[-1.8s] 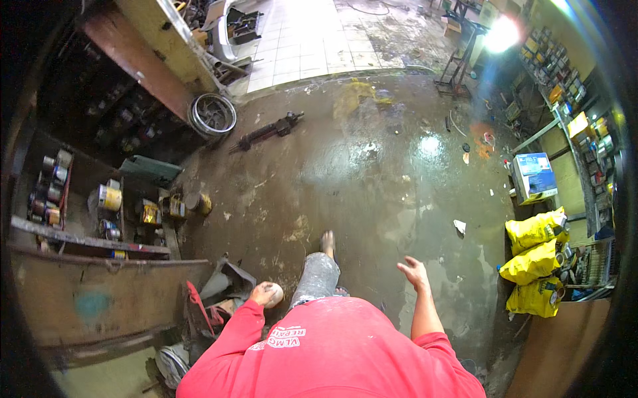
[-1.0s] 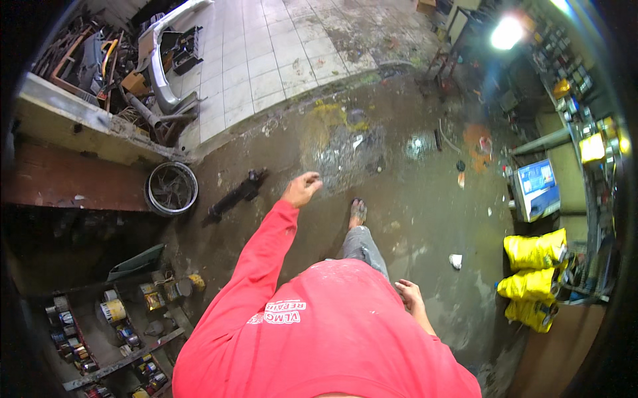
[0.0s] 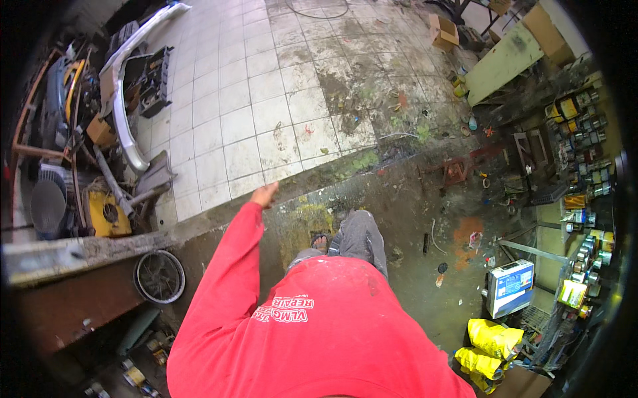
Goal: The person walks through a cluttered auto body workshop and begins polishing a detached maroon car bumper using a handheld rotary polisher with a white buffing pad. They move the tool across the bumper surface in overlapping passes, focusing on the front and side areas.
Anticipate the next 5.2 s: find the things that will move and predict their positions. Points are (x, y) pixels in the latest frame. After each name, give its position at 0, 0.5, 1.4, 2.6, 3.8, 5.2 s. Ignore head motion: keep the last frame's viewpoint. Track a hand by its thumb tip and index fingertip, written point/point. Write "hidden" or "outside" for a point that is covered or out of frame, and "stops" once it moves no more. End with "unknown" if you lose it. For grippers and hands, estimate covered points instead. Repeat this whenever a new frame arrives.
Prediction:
left hand: (277, 181)/(276, 188) (289, 181)/(287, 193) (322, 3)/(319, 7) outside outside outside
right hand: (378, 301)/(379, 300) (400, 179)/(393, 191) (389, 68)/(387, 75) outside outside outside

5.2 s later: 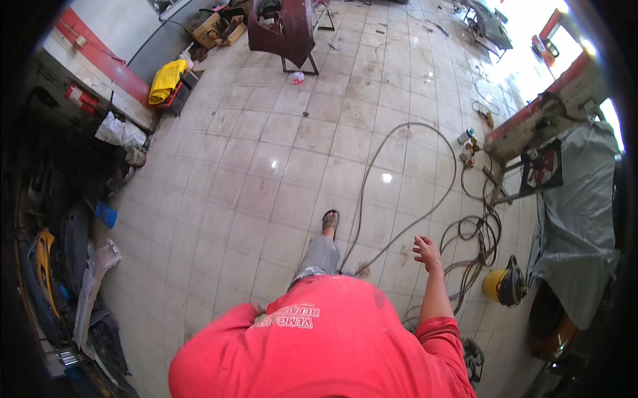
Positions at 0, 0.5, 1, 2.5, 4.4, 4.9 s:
left hand: (270, 310)/(261, 310) (337, 142)/(333, 148) (344, 120)/(341, 130) (358, 17)/(359, 28) outside outside
right hand: (415, 238)/(415, 239) (396, 233)/(396, 241) (416, 132)/(418, 144) (398, 9)/(398, 10) outside outside

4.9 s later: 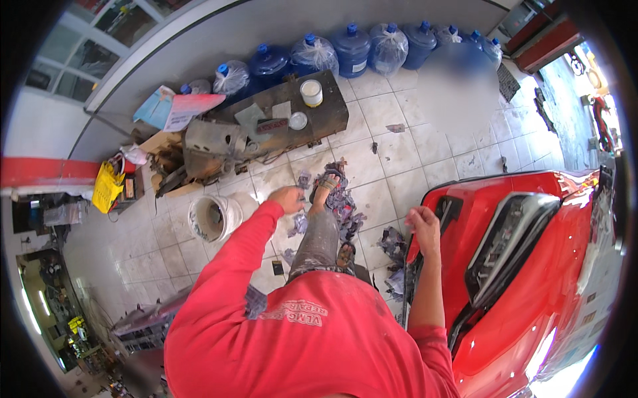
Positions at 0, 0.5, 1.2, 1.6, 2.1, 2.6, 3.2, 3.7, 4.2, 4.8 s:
left hand: (303, 206)/(301, 195) (306, 110)/(304, 100) (308, 113)/(303, 115) (308, 106)/(300, 107) (328, 136)/(319, 131) (361, 300)/(363, 289) (340, 352)/(348, 343) (246, 367)/(252, 366) (178, 365)/(181, 362) outside
right hand: (413, 210)/(410, 212) (381, 287)/(380, 293) (352, 286)/(349, 293) (347, 288)/(345, 293) (319, 296)/(317, 297) (277, 316)/(275, 313) (263, 297)/(264, 292) (264, 292)/(268, 286) (229, 332)/(232, 329) (218, 375)/(224, 369)

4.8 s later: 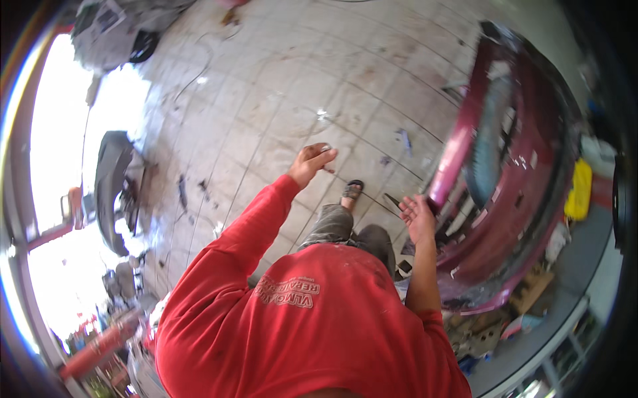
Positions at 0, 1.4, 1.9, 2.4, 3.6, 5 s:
maroon car bumper: (528, 184) (498, 149) (455, 181) (451, 178) (440, 175) (422, 183)
worn gray tire: (488, 141) (455, 111) (446, 97) (443, 103) stops
folding metal work stand: (401, 206) (386, 208) (371, 157) hidden hidden hidden
left hand: (337, 153)/(339, 157) (357, 4)/(350, 8) (482, 3)/(485, 17) (527, 87)/(517, 97) (534, 113)/(519, 106) (285, 218)/(299, 216)
right hand: (421, 196)/(413, 196) (422, 169)/(423, 165) (417, 141)/(424, 141) (406, 144)/(415, 147) (324, 106)/(321, 107) (189, 141)/(192, 137)

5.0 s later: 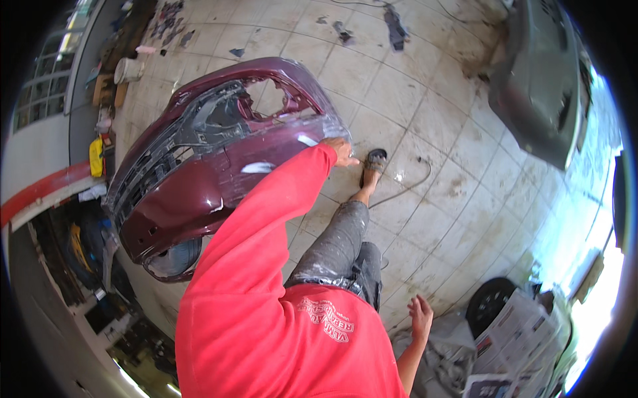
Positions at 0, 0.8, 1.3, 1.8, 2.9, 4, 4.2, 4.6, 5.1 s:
left hand: (355, 159)/(342, 152) (332, 98)/(321, 89) (310, 179)/(300, 166) (312, 185)/(280, 180) (297, 167)/(266, 164) (345, 115)/(341, 110) (331, 82)/(324, 80) (246, 73)/(217, 84) (263, 58)/(249, 78)
right hand: (415, 298)/(417, 294) (468, 244)/(465, 244) (469, 234)/(467, 231) (482, 189)/(481, 186) (520, 186)/(518, 179) (500, 180)/(500, 181) (503, 180)/(504, 183) (491, 125)/(492, 127) (473, 52)/(473, 56)

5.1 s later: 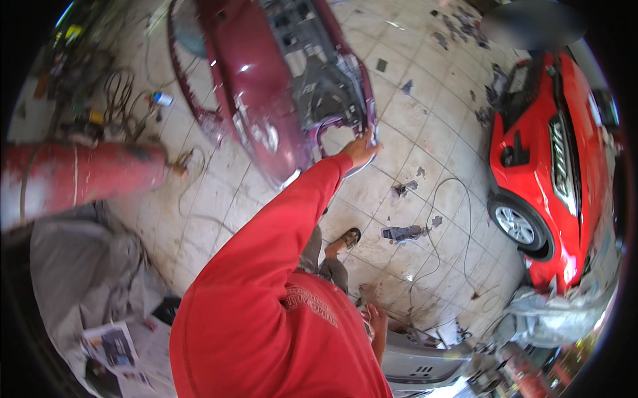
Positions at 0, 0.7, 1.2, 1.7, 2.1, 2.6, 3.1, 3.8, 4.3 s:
left hand: (379, 144)/(364, 121) (321, 196)/(301, 187) (262, 141)/(266, 140) (295, 189)/(299, 193) (311, 117)/(280, 106) (311, 248)/(303, 241) (381, 126)/(376, 116) (482, 226)/(484, 221) (467, 191)/(465, 180)
right hand: (369, 305)/(369, 304) (402, 322)/(402, 320) (412, 291)/(414, 290) (404, 274)/(406, 272) (407, 282)/(406, 282) (438, 261)/(434, 262) (442, 243)/(434, 242) (384, 260)/(374, 257) (400, 286)/(393, 282)

